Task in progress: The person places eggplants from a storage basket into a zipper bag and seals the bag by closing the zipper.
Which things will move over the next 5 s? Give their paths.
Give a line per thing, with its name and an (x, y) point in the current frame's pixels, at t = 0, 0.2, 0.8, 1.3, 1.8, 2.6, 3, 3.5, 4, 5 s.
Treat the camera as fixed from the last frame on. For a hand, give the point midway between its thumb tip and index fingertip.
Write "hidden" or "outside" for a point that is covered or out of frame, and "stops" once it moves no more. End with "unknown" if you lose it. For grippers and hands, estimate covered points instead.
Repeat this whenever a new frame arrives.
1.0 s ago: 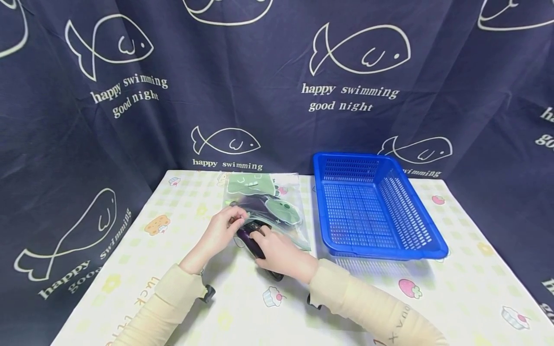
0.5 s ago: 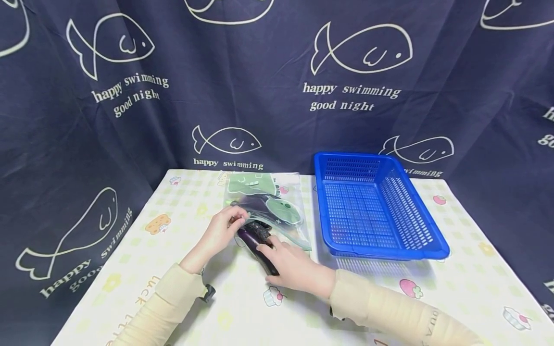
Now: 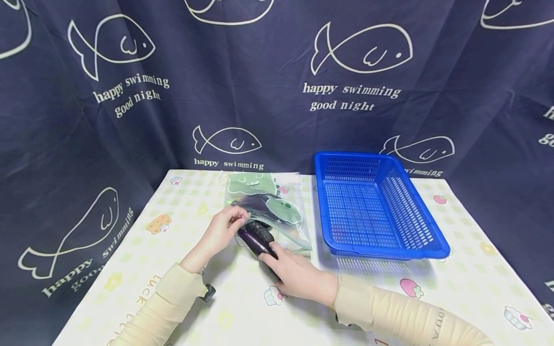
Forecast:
dark purple eggplant: (261, 246) (261, 246) (260, 245) (259, 243) (256, 238) (252, 234) (251, 233) (250, 230) (249, 228) (243, 225)
right hand: (272, 271) (272, 271) (274, 268) (271, 263) (268, 257) (263, 250) (261, 246) (260, 243) (260, 246) (279, 238)

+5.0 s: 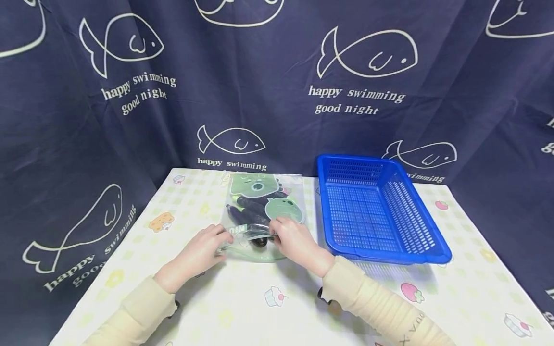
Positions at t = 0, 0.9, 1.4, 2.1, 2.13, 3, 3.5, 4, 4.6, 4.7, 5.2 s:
left hand: (234, 252) (219, 249) (216, 248) stops
right hand: (281, 238) (243, 247) (223, 249) (220, 245) (220, 245) (230, 246) (237, 246) (246, 249) (261, 252) (262, 253) (275, 256)

